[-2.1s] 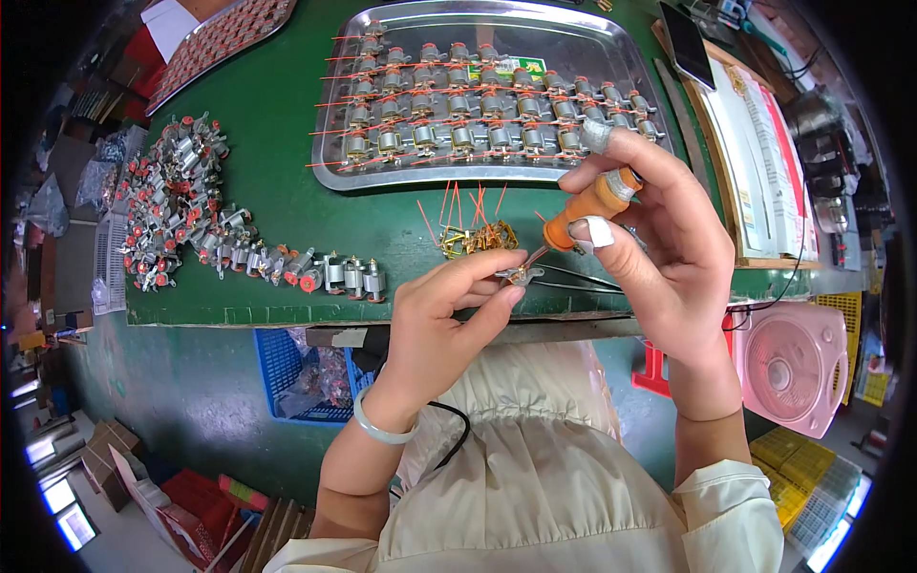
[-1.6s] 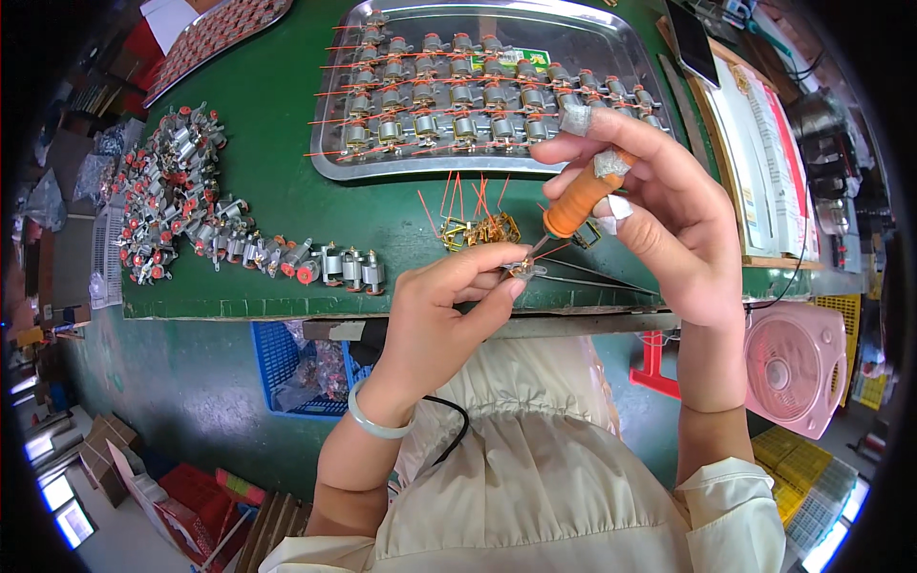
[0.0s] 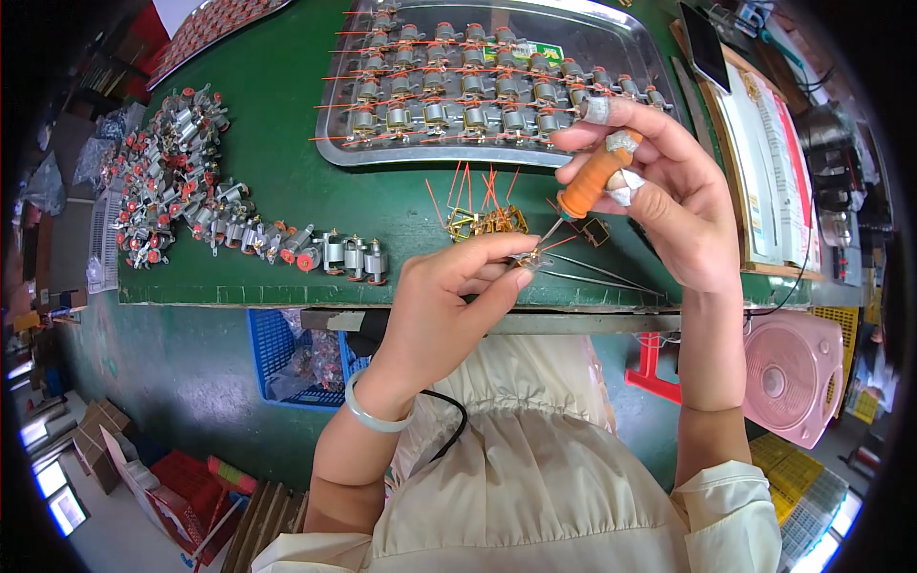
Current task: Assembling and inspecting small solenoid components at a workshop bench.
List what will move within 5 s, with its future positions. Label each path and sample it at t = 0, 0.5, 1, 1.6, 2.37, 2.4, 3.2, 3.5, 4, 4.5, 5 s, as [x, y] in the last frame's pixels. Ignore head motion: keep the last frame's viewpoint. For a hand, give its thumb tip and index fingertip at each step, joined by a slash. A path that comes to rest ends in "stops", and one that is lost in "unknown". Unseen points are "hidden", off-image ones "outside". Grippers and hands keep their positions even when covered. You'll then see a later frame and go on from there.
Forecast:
orange-handled screwdriver: [593, 178] [586, 176] [585, 176] [577, 174] [584, 184] [579, 180] [632, 237] [632, 244] [642, 238] [644, 274] [561, 275]
metal solenoid with brass frame and red needle: [527, 259] [528, 264] [529, 260] [527, 259] [535, 266] [532, 266] [530, 256] [526, 255] [541, 257] [499, 214] [482, 193]
left hand: [521, 281]/[526, 240] [522, 280]/[525, 242] [521, 279]/[524, 243] [521, 279]/[522, 246] [530, 283]/[530, 252] [529, 282]/[529, 251] [510, 261]/[517, 220] [486, 233]/[518, 212] [512, 257]/[531, 218] [479, 226]/[485, 181] [447, 206]/[466, 166]
right hand: [631, 179]/[596, 102] [604, 180]/[590, 100] [595, 170]/[589, 98] [591, 173]/[565, 94] [588, 170]/[584, 91] [592, 177]/[582, 94] [597, 235]/[609, 223] [583, 238]/[564, 214] [591, 227]/[577, 210] [656, 271]/[640, 237] [567, 300]/[569, 284]

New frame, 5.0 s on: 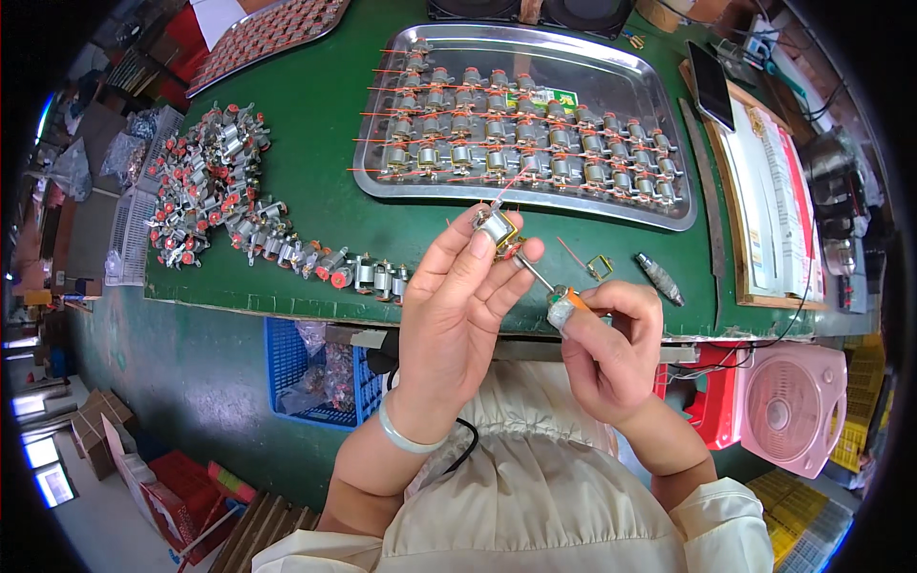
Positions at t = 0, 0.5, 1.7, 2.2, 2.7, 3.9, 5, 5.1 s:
orange-handled screwdriver: [565, 304] [561, 294] [565, 325] [593, 289] [605, 295] [637, 347] [630, 319] [625, 318]
metal solenoid with brass frame and red needle: [499, 229] [491, 226] [485, 246] [537, 255] [542, 254] [547, 260] [549, 264] [552, 265]
metal tweezers: hidden hidden hidden hidden hidden [584, 293] [562, 305] [562, 305]
left hand: [468, 240]/[485, 205] [465, 240]/[482, 206] [446, 244]/[470, 217] [515, 263]/[510, 246] [515, 260]/[509, 244] [526, 278]/[520, 257] [541, 297]/[530, 259] [546, 299]/[534, 264]
right hand: [570, 327]/[570, 311] [568, 310]/[569, 290] [575, 307]/[542, 302] [546, 289]/[545, 260] [548, 288]/[557, 264] [607, 319]/[610, 290] [591, 314]/[596, 286] [588, 307]/[593, 280]

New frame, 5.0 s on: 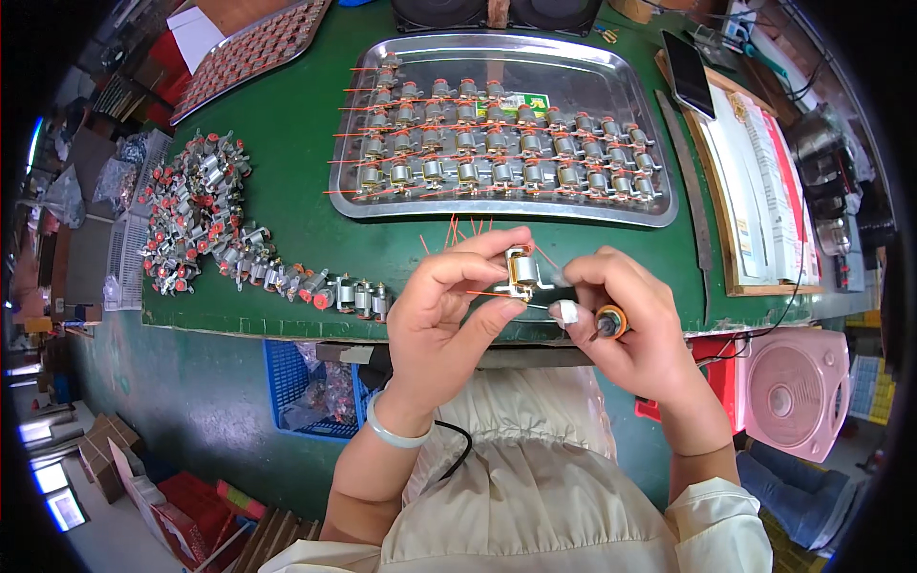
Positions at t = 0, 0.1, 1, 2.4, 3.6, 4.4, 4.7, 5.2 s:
orange-handled screwdriver: [610, 322] [604, 322] [610, 307] [587, 315] [561, 253] [549, 249] [582, 243] [600, 295]
metal solenoid with brass frame and red needle: [523, 274] [526, 275] [524, 278] [525, 267] [501, 305] [500, 304] [502, 304] [499, 277]
left hand: [517, 308]/[500, 271] [521, 309]/[505, 275] [502, 287]/[502, 265] [521, 291]/[504, 235] [502, 320]/[501, 283] [504, 317]/[503, 281] [506, 317]/[502, 284] [488, 296]/[496, 259]
right hand: [571, 320]/[573, 292] [566, 314]/[568, 287] [567, 304]/[569, 279] [572, 296]/[564, 259] [561, 277]/[565, 188] [558, 270]/[543, 189] [529, 264]/[580, 241] [551, 300]/[557, 278]

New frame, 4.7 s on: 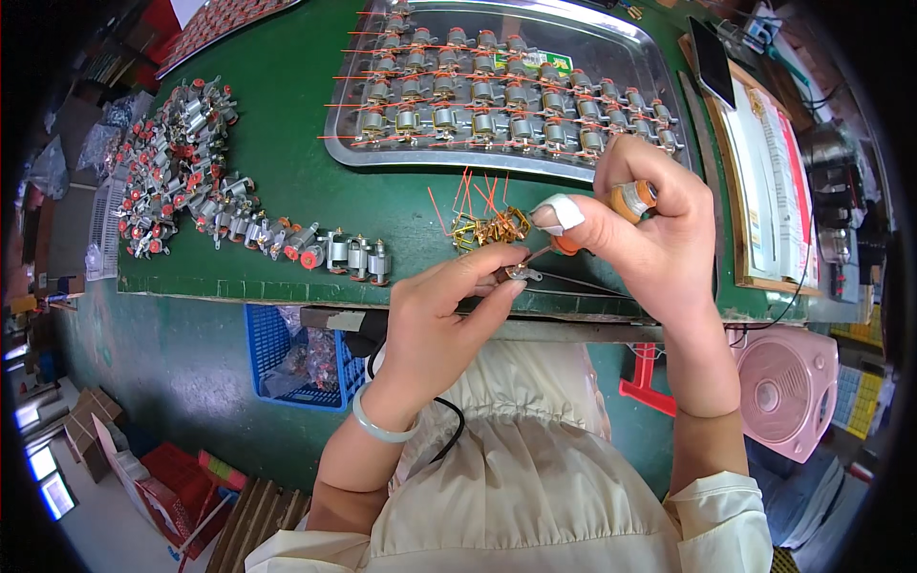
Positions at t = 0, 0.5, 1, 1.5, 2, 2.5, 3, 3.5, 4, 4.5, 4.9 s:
orange-handled screwdriver: [613, 211] [627, 269] [608, 191] [579, 62] [452, 234] [404, 261] [456, 223] [487, 235] [559, 234] [555, 273] [574, 259]
metal solenoid with brass frame and red needle: [519, 271] [527, 241] [547, 167] [560, 60] [545, 53] stops
small metal solenoid body: [377, 261] [377, 261] [377, 261] [377, 261] [377, 261] [359, 259] [363, 225] [407, 213] [464, 229] [477, 236] [496, 236]
left hand: [516, 286]/[514, 249] [506, 261]/[517, 219] [504, 266]/[425, 200] [381, 254]/[340, 231] [356, 277]/[354, 237] [373, 278]/[358, 234] [377, 254]/[354, 199] [401, 228]/[388, 182] [454, 242]/[441, 177] [467, 246]/[453, 221] [485, 241]/[474, 222]
right hand: [553, 228]/[610, 208] [573, 270]/[583, 246] [602, 186]/[592, 162] [581, 63]/[569, 48] [445, 231]/[451, 186] [404, 293]/[423, 251] [407, 238]/[396, 206] [459, 228]/[450, 197] [509, 240]/[511, 212] [515, 252]/[508, 230] [539, 255]/[528, 224]

